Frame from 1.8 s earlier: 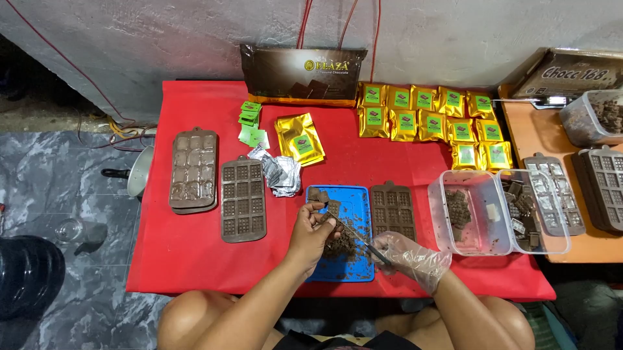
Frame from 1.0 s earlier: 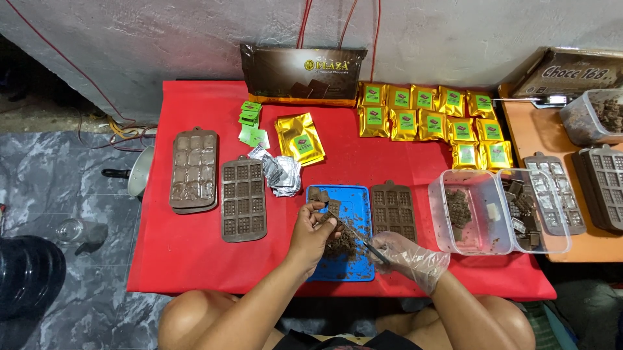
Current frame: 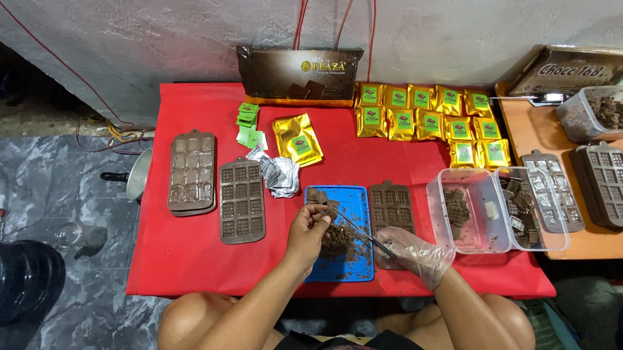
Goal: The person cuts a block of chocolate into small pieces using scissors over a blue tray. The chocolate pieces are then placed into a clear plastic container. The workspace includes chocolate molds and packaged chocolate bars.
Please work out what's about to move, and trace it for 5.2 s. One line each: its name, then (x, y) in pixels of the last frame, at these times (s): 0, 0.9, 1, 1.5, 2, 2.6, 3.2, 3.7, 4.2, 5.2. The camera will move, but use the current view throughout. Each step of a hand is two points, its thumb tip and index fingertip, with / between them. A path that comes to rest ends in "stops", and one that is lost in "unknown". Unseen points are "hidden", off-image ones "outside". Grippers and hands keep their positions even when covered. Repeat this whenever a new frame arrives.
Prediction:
right hand: (371, 254)/(383, 263) (365, 256)/(384, 263) (367, 256)/(384, 261) (372, 247)/(388, 256) (375, 238)/(392, 251) (387, 246)/(395, 258) (392, 236)/(381, 226) (379, 242)/(388, 242) (375, 244)/(386, 243) (402, 234)/(391, 242)

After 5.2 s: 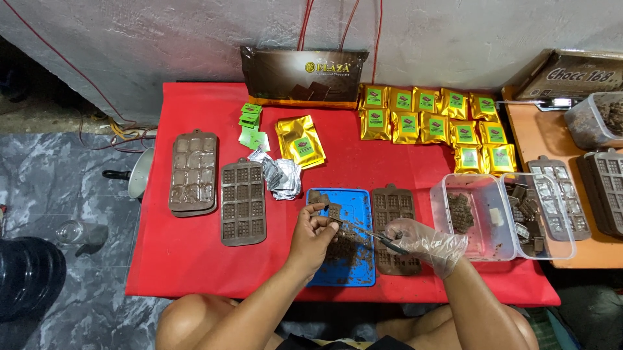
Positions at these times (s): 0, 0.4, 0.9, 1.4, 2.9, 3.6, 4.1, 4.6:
black-handled metal scissors: (374, 235) (373, 236) (374, 236) (374, 231) (363, 224) (365, 234) stops
left hand: (333, 226)/(324, 207) (333, 227)/(324, 207) (333, 227)/(325, 208) (334, 227)/(325, 207) (331, 223)/(325, 215) (345, 232)/(334, 216) (339, 231)/(331, 219) (336, 230)/(331, 221)
right hand: (404, 239)/(392, 247) (387, 248)/(392, 247) (383, 248)/(400, 245) (384, 243)/(396, 244) (379, 239)/(392, 228) (338, 228)/(340, 228) (343, 225)/(342, 226) (386, 217)/(385, 219)

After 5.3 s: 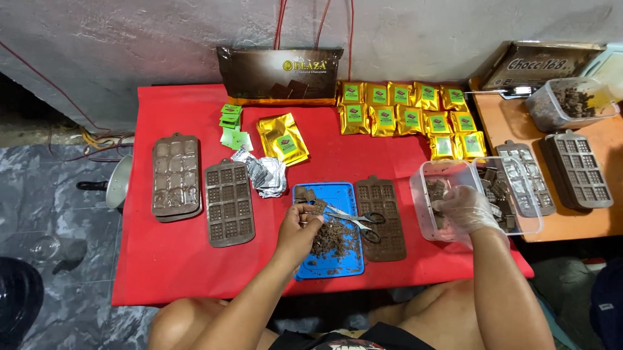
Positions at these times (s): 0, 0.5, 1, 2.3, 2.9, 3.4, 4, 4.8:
black-handled metal scissors: (352, 219) (352, 219) (352, 219) (350, 220) (361, 216) (362, 211) (356, 216) (360, 212)
small molded chocolate piece: hidden hidden (315, 205) (328, 219) (322, 215) hidden hidden hidden
left hand: (320, 220)/(313, 209) (307, 211)/(301, 201) (305, 209)/(297, 198) (318, 221)/(318, 207) (318, 228)/(319, 210) (328, 229)/(328, 225) (332, 241)/(331, 241) (325, 234)/(322, 233)
right hand: (435, 207)/(442, 203) (376, 202)/(378, 197) (312, 210)/(326, 206) (372, 223)/(372, 209) (376, 230)/(384, 226) (371, 232)/(381, 222) (364, 239)/(379, 224) (374, 238)/(388, 221)

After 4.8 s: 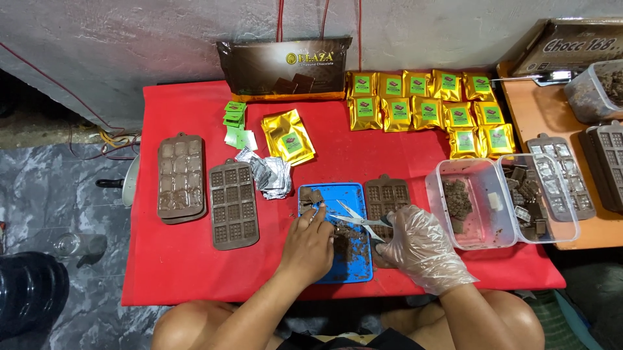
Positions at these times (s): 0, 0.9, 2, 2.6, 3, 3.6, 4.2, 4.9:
black-handled metal scissors: (362, 222) (366, 216) (352, 248) (351, 244) (349, 245) (353, 241) stops
small molded chocolate piece: hidden hidden (319, 223) (312, 216) stops
left hand: (330, 239)/(327, 237) (328, 229)/(328, 224) (317, 218)/(315, 221) (303, 214)/(307, 213) (302, 215)/(304, 215) (300, 216)/(299, 217) stops
right hand: (382, 245)/(397, 228) (377, 240)/(391, 237) (353, 262)/(365, 271) (357, 269)/(362, 273) (349, 265)/(357, 271) (353, 257)/(363, 268) (353, 254)/(361, 270) (361, 262)/(364, 271)

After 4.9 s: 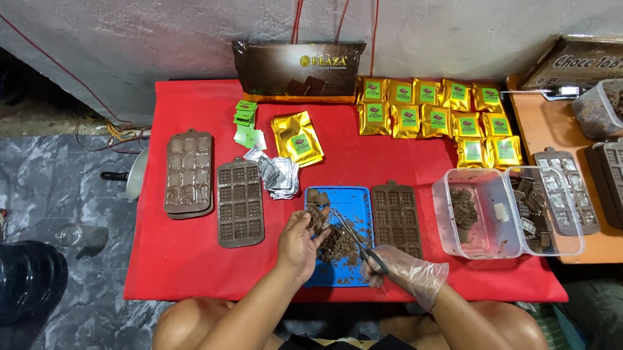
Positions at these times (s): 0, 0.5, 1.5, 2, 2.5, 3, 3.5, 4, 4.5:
small molded chocolate piece: (316, 217) (320, 217) (327, 225) (328, 225) (329, 225) (328, 226) (325, 219) stops
left hand: (308, 216)/(307, 218) (312, 217)/(313, 219) (324, 222)/(321, 225) (324, 220)/(321, 224) (323, 219)/(321, 223) (324, 220)/(321, 225) (327, 220)/(329, 219) (328, 222)/(323, 216) (329, 222)/(323, 215)
right hand: (365, 266)/(369, 274) (361, 265)/(367, 276) (355, 272)/(360, 277) (355, 267)/(365, 279) (358, 267)/(362, 271) (360, 266)/(366, 272) (364, 258)/(375, 267) (368, 261)/(381, 268) (372, 261)/(378, 274)

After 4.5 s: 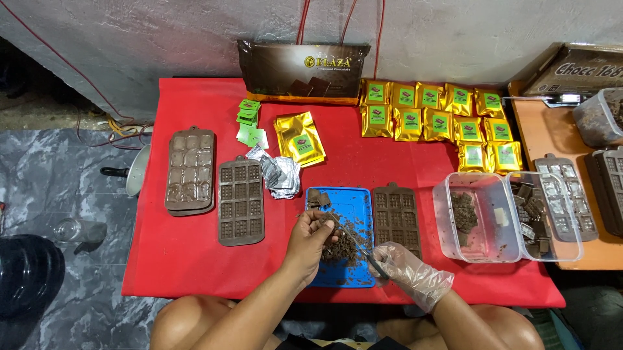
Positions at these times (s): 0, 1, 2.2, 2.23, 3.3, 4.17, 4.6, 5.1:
right hand: (373, 263)/(378, 276) (381, 256)/(386, 264) (381, 259)/(390, 265) (379, 259)/(389, 265) (375, 260)/(397, 267) (381, 263)/(390, 262) stops

